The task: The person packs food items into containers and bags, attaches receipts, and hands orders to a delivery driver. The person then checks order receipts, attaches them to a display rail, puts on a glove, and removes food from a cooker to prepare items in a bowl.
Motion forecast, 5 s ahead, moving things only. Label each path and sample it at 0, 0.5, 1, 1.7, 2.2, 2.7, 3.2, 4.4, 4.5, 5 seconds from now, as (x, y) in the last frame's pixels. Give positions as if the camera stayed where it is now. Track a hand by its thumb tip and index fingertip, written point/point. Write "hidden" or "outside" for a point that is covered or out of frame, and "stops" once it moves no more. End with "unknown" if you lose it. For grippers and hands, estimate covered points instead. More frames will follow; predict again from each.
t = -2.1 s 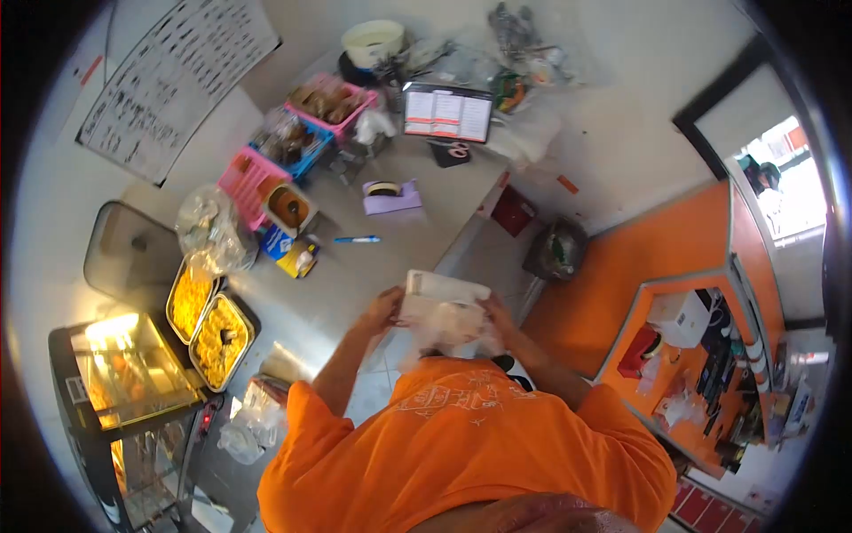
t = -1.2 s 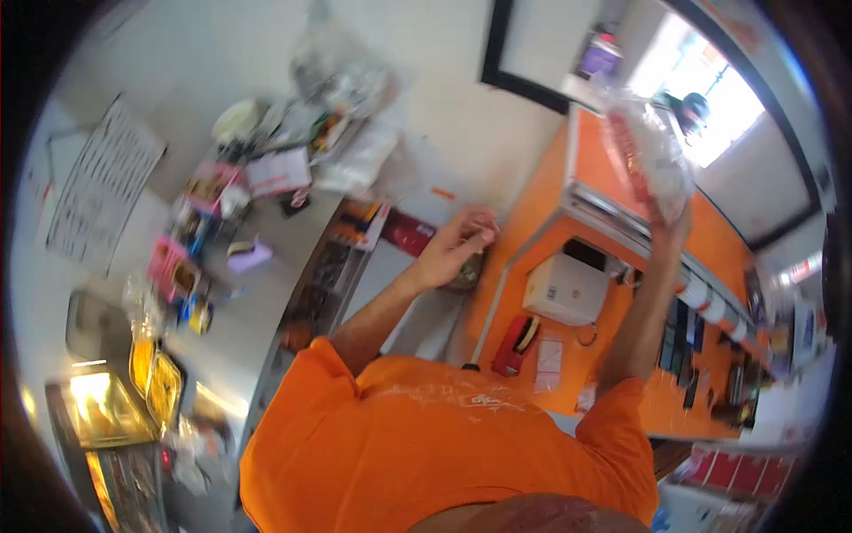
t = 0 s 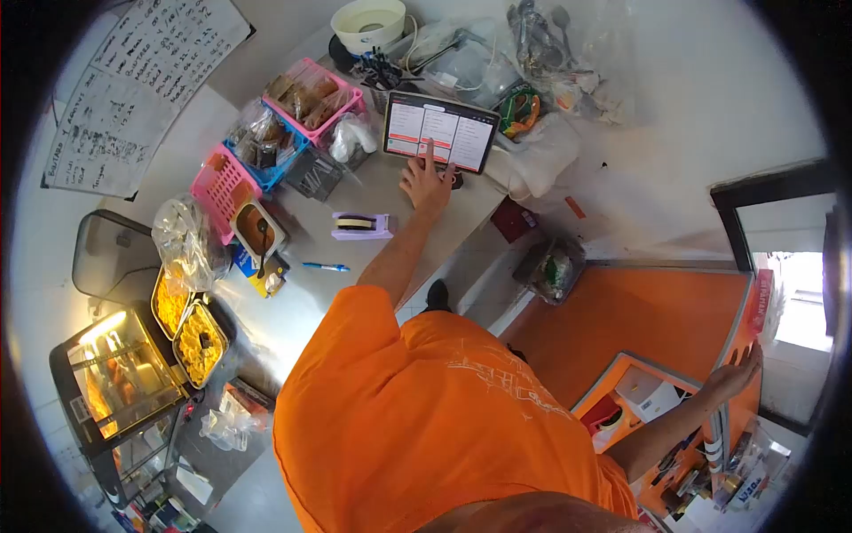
clear bag with stacked food boxes: (237, 416) (237, 416) (260, 392) (572, 393) (628, 479) (623, 496) (621, 461) stops
left hand: (453, 168)/(429, 144) (230, 324)/(203, 332) (245, 401)/(238, 399) (529, 433)/(536, 426) (598, 509)/(610, 503) (624, 502)/(631, 485) (627, 468)/(626, 456) (379, 297)/(371, 293) (358, 287)/(348, 285) (358, 281)/(341, 278)
right hand: (757, 354)/(758, 343) (704, 291)/(701, 275) (623, 311)/(616, 299) (554, 448)/(604, 403) (606, 501)/(638, 482) (650, 483)/(655, 479) (618, 468)/(627, 469) (566, 349)/(568, 338) (506, 317)/(517, 295) (452, 168)/(452, 146)

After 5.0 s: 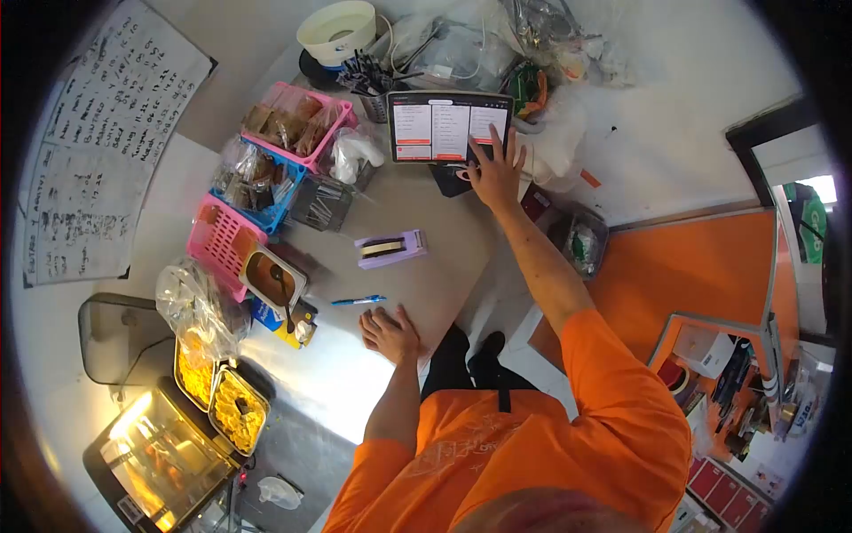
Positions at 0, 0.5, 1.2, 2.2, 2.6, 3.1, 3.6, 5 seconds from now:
left hand: (399, 309)/(379, 310) (400, 308)/(379, 310) (399, 308)/(378, 311) (398, 318)/(384, 318) (522, 315)/(512, 312) (602, 387)/(597, 387) (567, 391)/(559, 391) (685, 425)/(683, 414)
right hand: (475, 164)/(472, 139) (479, 182)/(480, 160) (483, 144)/(485, 121) (752, 297)/(753, 288) unknown

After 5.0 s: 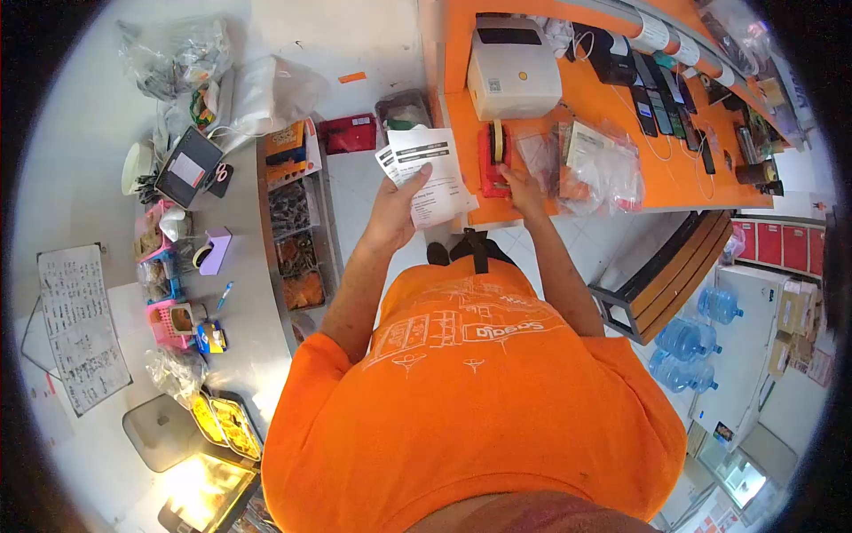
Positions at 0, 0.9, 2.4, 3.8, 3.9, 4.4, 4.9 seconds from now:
short white receipt: (433, 176) (495, 155) (632, 166) (640, 175) stops
short white receipt: (391, 163) (448, 145) hidden (510, 192) (500, 184) (450, 201) (454, 204)
left hand: (428, 167)/(433, 158) (486, 147)/(478, 135) (620, 210)/(608, 189) (519, 203)/(513, 197) (511, 193)/(505, 189) (462, 212)/(456, 206) (463, 212)/(460, 206)
right hand: (497, 169)/(495, 173) (482, 209)/(486, 213) (524, 172)/(515, 178) (638, 211)/(628, 216) (629, 211)/(619, 222) (512, 180)/(508, 184) (499, 208)/(502, 203)

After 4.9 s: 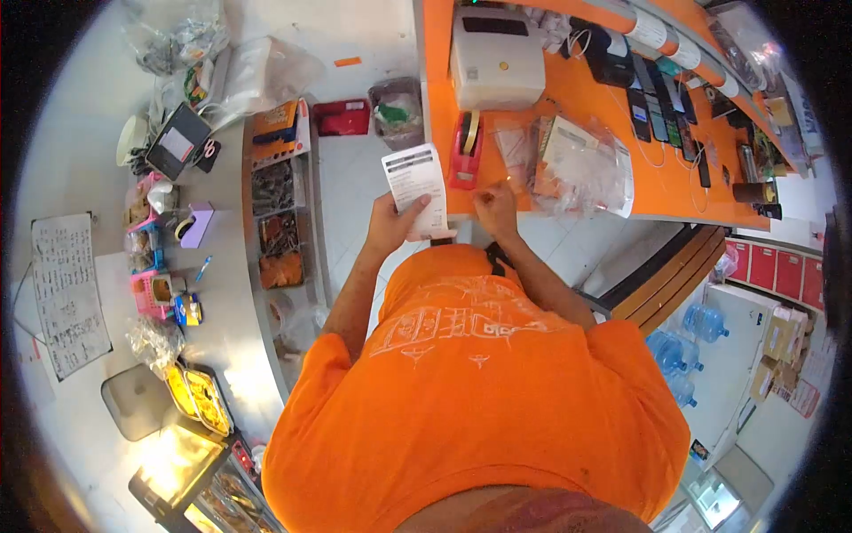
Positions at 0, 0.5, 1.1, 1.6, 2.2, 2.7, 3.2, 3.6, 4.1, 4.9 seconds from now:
clear bag with stacked food boxes: (570, 164) (570, 164) (570, 164) (570, 164) (570, 164) (570, 164) (568, 163) (609, 43) outside outside
clear bag with small red box: (614, 173) (614, 173) (614, 173) (614, 173) (614, 173) (614, 173) (614, 173) (654, 153) outside outside
short white receipt: (417, 191) (562, 154) (561, 154) (573, 153) (561, 149) (561, 147) (562, 168) hidden hidden hidden
left hand: (424, 199)/(424, 193) (561, 174)/(560, 175) (555, 185)/(556, 182) (573, 197)/(571, 200) (548, 149)/(541, 141) (548, 170)/(542, 166) (581, 160)/(587, 138) outside outside (639, 148)/(624, 122)
right hand: (471, 199)/(474, 194) (571, 115)/(579, 119) (504, 239)/(508, 238) (463, 162)/(460, 176) (453, 200)/(449, 200) (549, 188)/(540, 205) (606, 223)/(625, 220) (671, 146)/(674, 133) unknown

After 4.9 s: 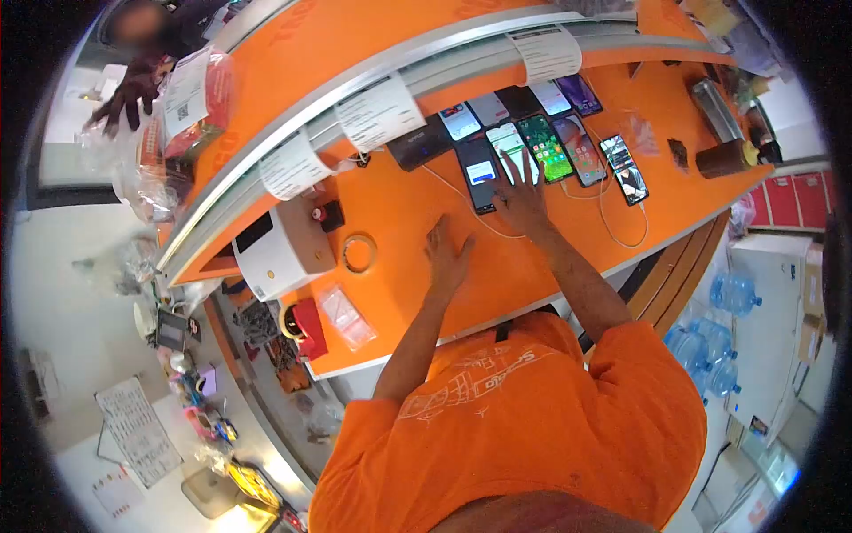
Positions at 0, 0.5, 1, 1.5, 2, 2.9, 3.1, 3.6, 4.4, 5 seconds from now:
long receipt strip: hidden hidden (449, 163) (484, 228) (243, 269) (264, 225) (270, 248) (314, 285) (359, 258) (579, 180)
torn receipt slip: hidden hidden hidden hidden hidden hidden hidden (228, 212) (245, 215) (238, 213)
left hand: (473, 240)/(443, 217) (430, 162)/(388, 165) (391, 146)/(380, 143) (450, 178)/(478, 159) (106, 220)/(111, 176) (250, 248)/(227, 218) (253, 243)/(229, 216) (257, 277)/(251, 264) (245, 242)/(211, 216) (322, 154)/(273, 153)
right hand: (497, 196)/(486, 177) (412, 92)/(416, 71) (475, 185)/(464, 173) (507, 283)/(494, 266) (392, 349)/(383, 326) (295, 226)/(295, 227) (293, 232)/(292, 238) (305, 254)/(308, 240) (378, 257)/(367, 233) (591, 173)/(594, 140)

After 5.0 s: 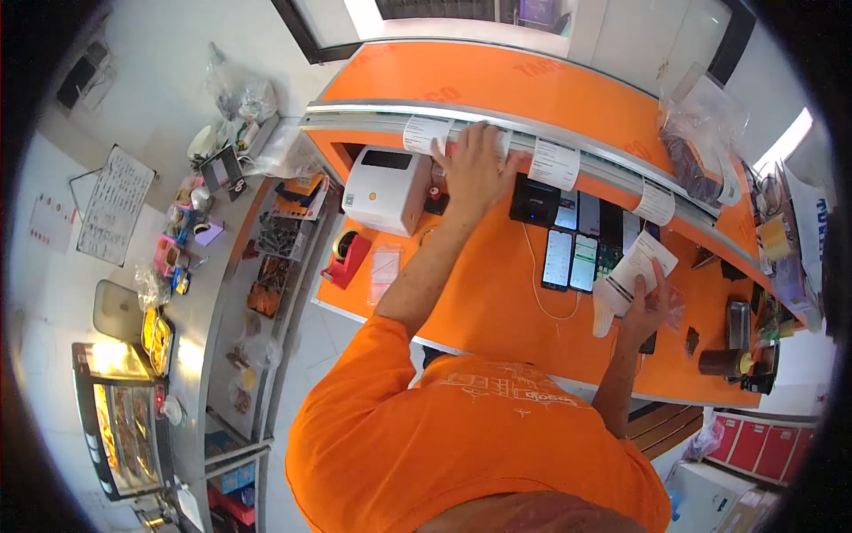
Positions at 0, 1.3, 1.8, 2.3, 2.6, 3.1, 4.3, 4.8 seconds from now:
long receipt strip: (632, 277) (595, 190) (594, 191) (586, 197) (560, 257) (588, 243) (597, 173) (594, 238)
torn receipt slip: hidden hidden hidden hidden (603, 178) (612, 206) (618, 145) (609, 185)
left hand: (521, 154)/(494, 127) (603, 163)/(613, 138) (599, 204)/(612, 175) (612, 207)/(620, 178) (584, 215)/(606, 206) (595, 192)/(605, 199) (608, 201)/(622, 175) (587, 258)/(601, 227)
right hand: (641, 277)/(654, 259) (594, 216)/(609, 225) (587, 216)/(597, 223) (564, 223)/(575, 220) (587, 235)/(578, 234) (589, 238)/(588, 225) (556, 230)/(560, 221) (592, 229)/(586, 225)

